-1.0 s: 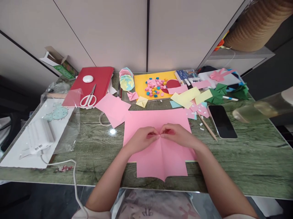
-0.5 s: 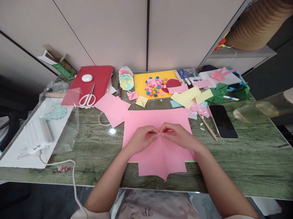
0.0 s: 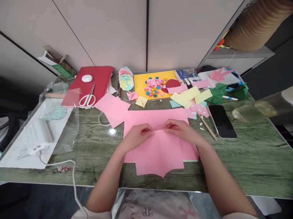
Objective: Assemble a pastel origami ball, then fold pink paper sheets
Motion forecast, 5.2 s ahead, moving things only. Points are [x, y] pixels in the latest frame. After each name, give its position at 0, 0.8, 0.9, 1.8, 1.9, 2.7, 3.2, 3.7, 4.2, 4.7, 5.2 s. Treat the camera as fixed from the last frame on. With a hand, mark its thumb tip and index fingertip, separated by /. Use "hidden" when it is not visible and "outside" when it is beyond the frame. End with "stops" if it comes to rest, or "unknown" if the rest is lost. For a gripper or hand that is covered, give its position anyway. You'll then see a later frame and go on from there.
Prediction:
pink paper sheet: [167, 152] [164, 141] [164, 141] [165, 130] [166, 130] [169, 125] [165, 121] [167, 117] [167, 116] [170, 111] [168, 109]
pink paper square: hidden hidden hidden hidden hidden [144, 125] [141, 120] [138, 117] [140, 113] [138, 109] [136, 111]
left hand: [154, 133]/[155, 134] [144, 124]/[145, 126] [144, 124]/[145, 126] [136, 118]/[136, 118] [136, 119]/[138, 116] [137, 118]/[137, 111] [139, 119]/[136, 108] [136, 116]/[133, 109] [139, 118]/[136, 108] [138, 119]/[135, 108] [139, 120]/[137, 110]
right hand: [166, 131]/[164, 130] [168, 121]/[168, 121] [168, 120]/[168, 121] [177, 113]/[177, 117] [177, 113]/[178, 117] [179, 111]/[179, 115] [173, 116]/[174, 113] [178, 112]/[181, 115] [176, 114]/[176, 110] [180, 112]/[179, 111] [175, 118]/[179, 103]

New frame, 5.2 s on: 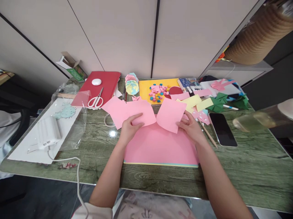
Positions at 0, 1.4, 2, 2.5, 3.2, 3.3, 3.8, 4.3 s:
pink paper sheet: [171, 114] [169, 138] [166, 136] [164, 141] [161, 145] [160, 144] [156, 140] [150, 137]
pink paper square: [141, 114] [120, 111] stops
left hand: [144, 123]/[142, 113] [162, 151]/[163, 140] [146, 140]/[150, 135] [155, 154]/[158, 156] [161, 150]/[161, 153] [159, 146]/[159, 150] [144, 146]/[146, 138] [147, 147]/[146, 135]
right hand: [177, 123]/[181, 109] [179, 139]/[176, 131] [175, 148]/[169, 143] [174, 150]/[168, 147] [173, 157]/[165, 154] [170, 159]/[162, 153] [164, 160]/[158, 150] [180, 144]/[193, 130]

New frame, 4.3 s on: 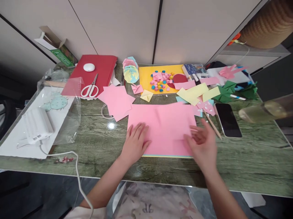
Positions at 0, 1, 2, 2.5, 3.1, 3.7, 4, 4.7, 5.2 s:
pink paper sheet: [153, 129] [166, 138] [167, 131] [169, 129] [165, 132] [165, 128] stops
left hand: [150, 140]/[149, 127] [159, 143]/[161, 136] [163, 148]/[163, 133] [161, 141]/[164, 132] [161, 145]/[163, 129] [159, 135]/[161, 121] [165, 139]/[164, 126] [157, 132]/[161, 121] [152, 132]/[159, 122]
right hand: [186, 136]/[202, 122] [179, 153]/[171, 146] [190, 144]/[183, 138] [188, 140]/[181, 138] [178, 133]/[174, 130] [169, 126]/[167, 117] [168, 125]/[166, 116] [169, 143]/[162, 134] [166, 144]/[161, 133]

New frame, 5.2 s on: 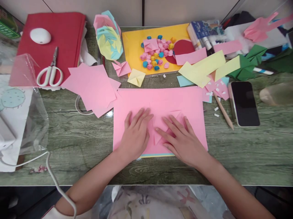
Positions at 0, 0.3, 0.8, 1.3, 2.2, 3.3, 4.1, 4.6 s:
left hand: [145, 129]/[153, 116] [145, 129]/[153, 115] [157, 135]/[155, 117] [158, 139]/[155, 118] [159, 142]/[158, 124] [158, 142]/[160, 124] stops

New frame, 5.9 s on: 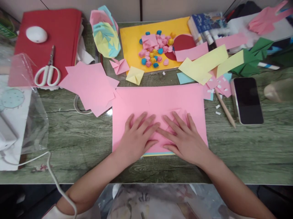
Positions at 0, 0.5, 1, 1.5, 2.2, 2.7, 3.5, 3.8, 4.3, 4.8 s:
wooden pencil: [225, 109] [225, 109] [225, 109] [225, 109] [225, 109] [225, 109] [225, 109] [225, 109] [225, 109] [237, 108]

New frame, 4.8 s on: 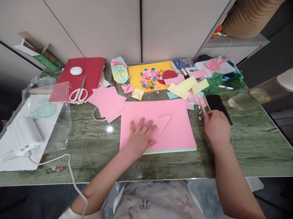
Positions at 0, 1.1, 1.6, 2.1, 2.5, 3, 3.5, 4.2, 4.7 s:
wooden pencil: [204, 111] [166, 146] [167, 146] [168, 142] [178, 135] [180, 130] [181, 127] [172, 131] [182, 125]
right hand: [206, 114]/[208, 114] [172, 152]/[168, 148] [172, 152]/[167, 148] [173, 148]/[170, 143] [183, 141]/[178, 136] [186, 137]/[181, 132] [187, 133]/[182, 127] [179, 135]/[172, 130] [186, 128]/[182, 125]

